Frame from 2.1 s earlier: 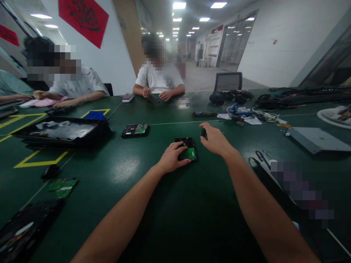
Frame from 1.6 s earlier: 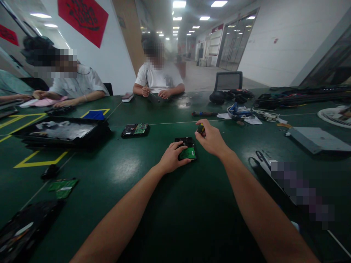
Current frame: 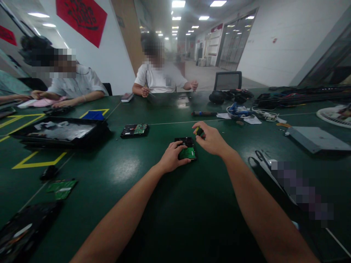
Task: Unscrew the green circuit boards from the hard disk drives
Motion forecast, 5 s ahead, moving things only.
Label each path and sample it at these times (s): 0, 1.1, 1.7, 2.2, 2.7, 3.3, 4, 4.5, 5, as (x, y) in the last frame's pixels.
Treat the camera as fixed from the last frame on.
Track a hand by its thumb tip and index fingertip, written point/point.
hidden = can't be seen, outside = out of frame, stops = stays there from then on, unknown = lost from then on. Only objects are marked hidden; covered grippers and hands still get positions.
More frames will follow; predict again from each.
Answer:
right hand: (199, 136)/(193, 129) (197, 135)/(191, 124) (198, 134)/(194, 127) (196, 131)/(193, 126) (198, 131)/(193, 125) (197, 130)/(195, 124) (197, 129)/(197, 126) (195, 130)/(194, 125) (200, 131)/(197, 124)

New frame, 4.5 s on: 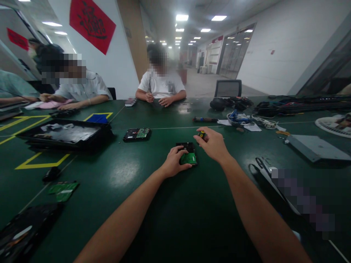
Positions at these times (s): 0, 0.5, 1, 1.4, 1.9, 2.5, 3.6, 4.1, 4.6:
right hand: (197, 136)/(196, 131) (202, 138)/(198, 130) (203, 139)/(203, 132) (199, 132)/(194, 131) (200, 130)/(195, 133) (201, 129)/(195, 132) (199, 130)/(193, 133) (198, 133)/(194, 132) (199, 130)/(194, 134)

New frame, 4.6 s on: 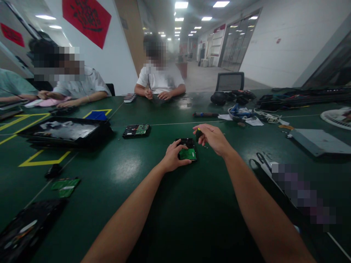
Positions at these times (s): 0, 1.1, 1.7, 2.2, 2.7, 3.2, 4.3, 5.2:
yellow and black screwdriver: (198, 135) (198, 136) (198, 137) (199, 137) (199, 138) (197, 136) (211, 131) hidden
right hand: (198, 125)/(193, 130) (198, 127)/(198, 130) (198, 125)/(193, 131) (198, 127)/(197, 130) (196, 129)/(196, 133) (196, 128)/(196, 133) (212, 116)/(208, 127) (208, 146)/(206, 146)

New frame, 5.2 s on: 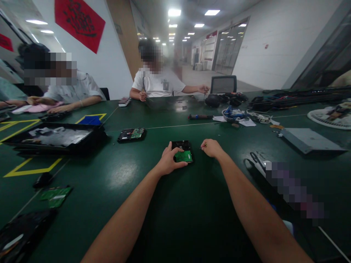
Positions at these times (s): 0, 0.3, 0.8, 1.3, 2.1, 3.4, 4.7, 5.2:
right hand: (204, 148)/(202, 147) (205, 149)/(204, 147) (205, 150)/(203, 147) (206, 146)/(205, 147) (206, 148)/(205, 148) (190, 134)/(195, 127) (189, 136)/(189, 129) (190, 135)/(190, 126)

